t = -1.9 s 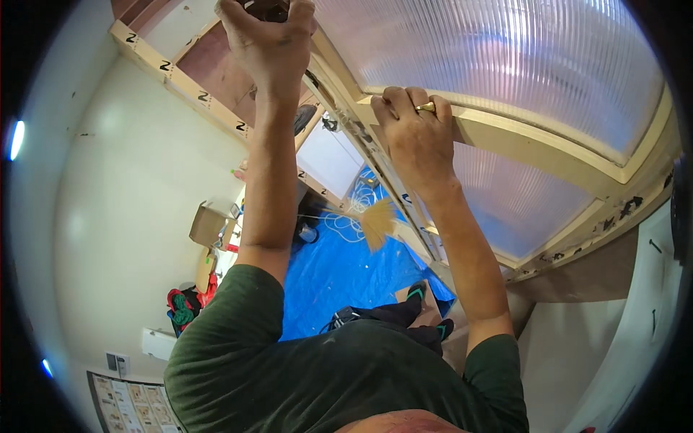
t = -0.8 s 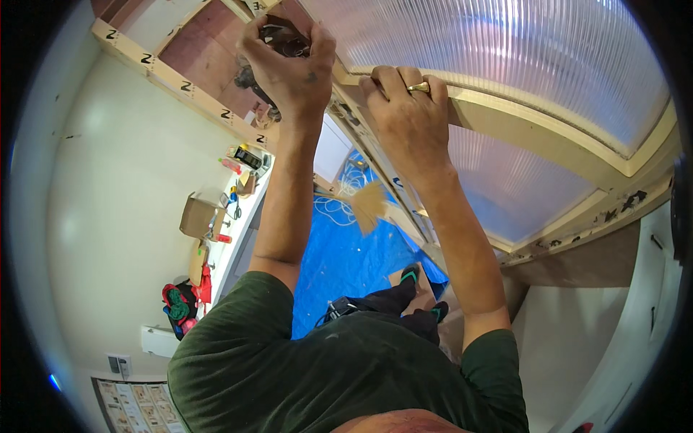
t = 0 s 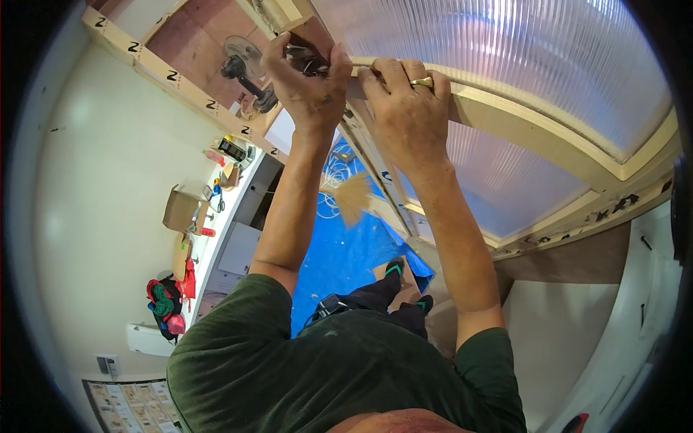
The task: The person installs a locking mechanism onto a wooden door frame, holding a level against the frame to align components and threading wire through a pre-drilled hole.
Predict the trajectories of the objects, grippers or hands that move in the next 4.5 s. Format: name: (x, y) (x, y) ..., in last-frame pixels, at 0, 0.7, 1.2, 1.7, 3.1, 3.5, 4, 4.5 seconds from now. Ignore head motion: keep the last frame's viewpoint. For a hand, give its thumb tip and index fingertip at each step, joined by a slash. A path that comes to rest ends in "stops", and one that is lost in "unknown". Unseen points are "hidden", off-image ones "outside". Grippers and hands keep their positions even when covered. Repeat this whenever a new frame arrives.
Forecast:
small wooden hand plane: (307, 52) (259, 105) (289, 134) (319, 143) (422, 131) (412, 107) (421, 108) (413, 106)
left hand: (340, 48)/(288, 34) (287, 96)/(231, 88) (313, 138)/(270, 117) (338, 149)/(303, 125) (415, 142)/(418, 110) (395, 123)/(384, 88) (395, 119)/(385, 84) (389, 120)/(380, 86)
right hand: (370, 92)/(369, 78) (360, 85)/(359, 66) outside (334, 33)/(345, 30) (437, 158)/(419, 106) (430, 137)/(435, 92) (441, 134)/(445, 96) (435, 129)/(433, 96)

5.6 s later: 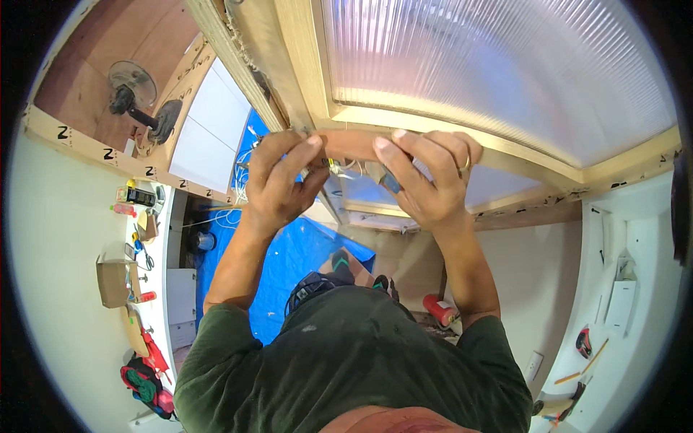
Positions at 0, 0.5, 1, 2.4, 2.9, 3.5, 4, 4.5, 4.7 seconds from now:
small wooden hand plane: (353, 152) (424, 141) (388, 135) (382, 136) (345, 132) (299, 151) (284, 92) stops
left hand: (321, 162)/(320, 137) (387, 156)/(404, 126) (351, 151)/(359, 116) (344, 147)/(353, 112) (308, 148)/(310, 116) (346, 173)/(293, 140) (337, 86)/(279, 87) (339, 89)/(272, 83) (337, 89)/(272, 84)
right hand: (388, 165)/(381, 146) (435, 163)/(455, 135) (410, 156)/(421, 125) (398, 154)/(410, 126) (376, 146)/(371, 125) (384, 165)/(385, 123) (382, 133)/(372, 113) stops

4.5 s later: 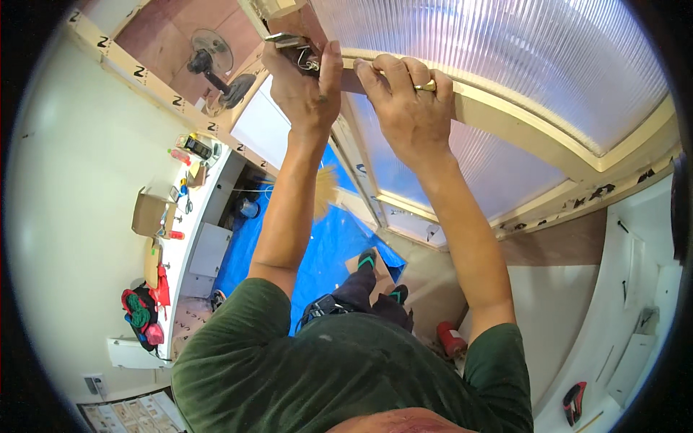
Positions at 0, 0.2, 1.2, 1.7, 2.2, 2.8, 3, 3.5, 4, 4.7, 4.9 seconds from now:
small wooden hand plane: (298, 42) (297, 42) (298, 33) (307, 50) (297, 114) (310, 179) (317, 182) (358, 159) (349, 167) outside outside
left hand: (337, 44)/(286, 35) (336, 45)/(287, 37) (336, 34)/(290, 32) (339, 53)/(301, 50) (317, 126)/(299, 112) (309, 178)/(317, 177) (320, 181)/(327, 182) (353, 159)/(372, 158) (355, 169)/(351, 167) outside outside
right hand: (375, 85)/(368, 65) (374, 85)/(366, 65) (380, 85)/(366, 64) (378, 86)/(364, 65) (377, 90)/(364, 64) (336, 59)/(347, 59) (371, 67)/(380, 65) (374, 193)/(351, 147) (334, 20)/(350, 18) (364, 40)/(352, 10) (365, 36)/(350, 4)

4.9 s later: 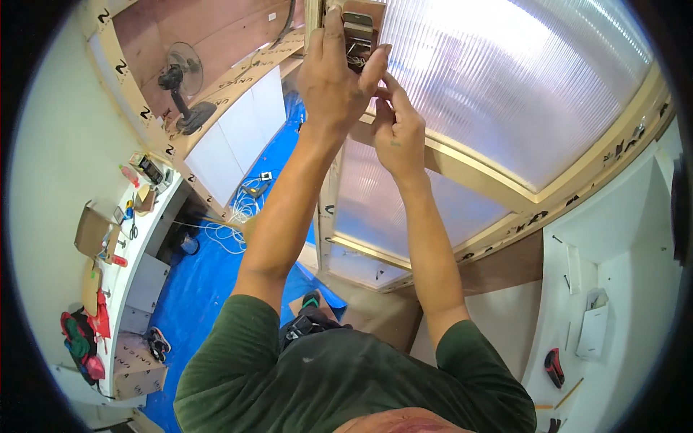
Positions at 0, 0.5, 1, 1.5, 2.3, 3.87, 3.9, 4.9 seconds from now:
small wooden hand plane: (361, 36) (353, 57) (343, 85) (344, 101) (342, 219) (340, 210) (339, 211) (355, 36)
left hand: (382, 52)/(338, 11) (373, 71)/(336, 36) (363, 102)/(327, 68) (362, 116)/(327, 84) (352, 233)/(336, 202) (346, 227)/(335, 195) (346, 228)/(334, 196) (380, 47)/(338, 15)
right hand: (382, 101)/(380, 73) (381, 104)/(381, 73) (381, 108)/(380, 74) (384, 106)/(379, 73) (348, 106)/(358, 92) (355, 100)/(361, 102) (355, 101)/(361, 102) (375, 108)/(384, 62)

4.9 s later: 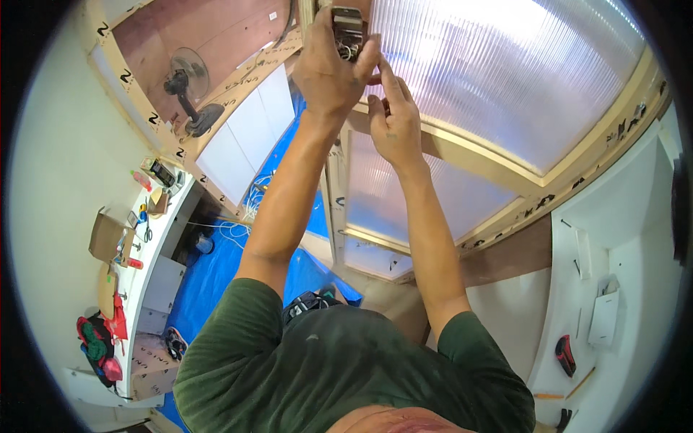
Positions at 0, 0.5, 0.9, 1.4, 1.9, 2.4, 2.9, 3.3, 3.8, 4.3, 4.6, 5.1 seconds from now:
small wooden hand plane: (349, 30) (342, 60) (340, 82) (341, 112) (328, 246) (340, 254) (337, 224) (392, 163) (403, 134) (384, 131) (363, 127) (359, 147)
left hand: (374, 39)/(330, 11) (369, 71)/(327, 41) (364, 91)/(326, 65) (363, 123)/(330, 95) (336, 250)/(328, 243) (346, 259)/(338, 255) (346, 236)/(334, 211) (377, 173)/(378, 142) (382, 144)/(385, 120) (365, 143)/(367, 119) (347, 141)/(348, 117) (340, 158)/(342, 137)
right hand: (375, 99)/(379, 54) (380, 101)/(384, 56) (378, 103)/(384, 57) (378, 103)/(375, 61) (368, 113)/(365, 91) (353, 95)/(365, 96) (380, 78)/(384, 69) (399, 182)/(402, 142) (413, 156)/(420, 123) (398, 155)/(399, 124) (380, 150)/(378, 120) (382, 163)/(375, 137)

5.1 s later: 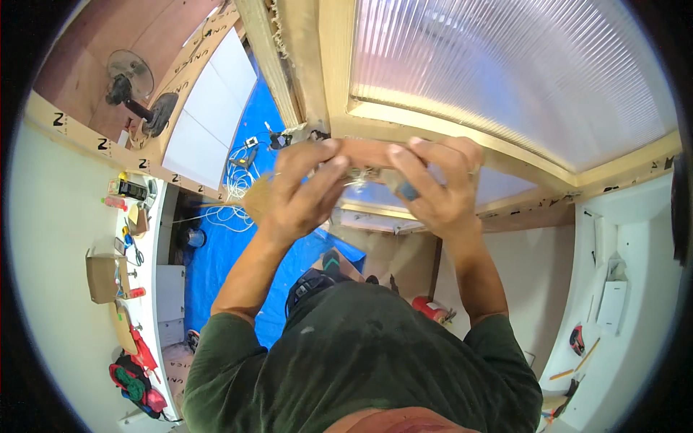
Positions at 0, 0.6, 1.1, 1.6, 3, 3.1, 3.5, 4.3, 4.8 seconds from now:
small wooden hand plane: (367, 160) (387, 132) (350, 134) (408, 135) (391, 131) (388, 130) (337, 127) (394, 128) (347, 127)
left hand: (339, 171)/(342, 154) (358, 146)/(365, 124) (327, 150)/(330, 135) (374, 149)/(389, 127) (354, 144)/(372, 124) (349, 143)/(367, 123) (315, 140)/(325, 125) (351, 138)/(373, 115) (309, 135)/(322, 120)
right hand: (399, 175)/(392, 150) (406, 155)/(412, 123) (378, 153)/(374, 126) (416, 153)/(427, 127) (402, 145)/(412, 125) (398, 144)/(407, 125) (367, 145)/(366, 121) (407, 145)/(415, 123) (368, 139)/(370, 118)

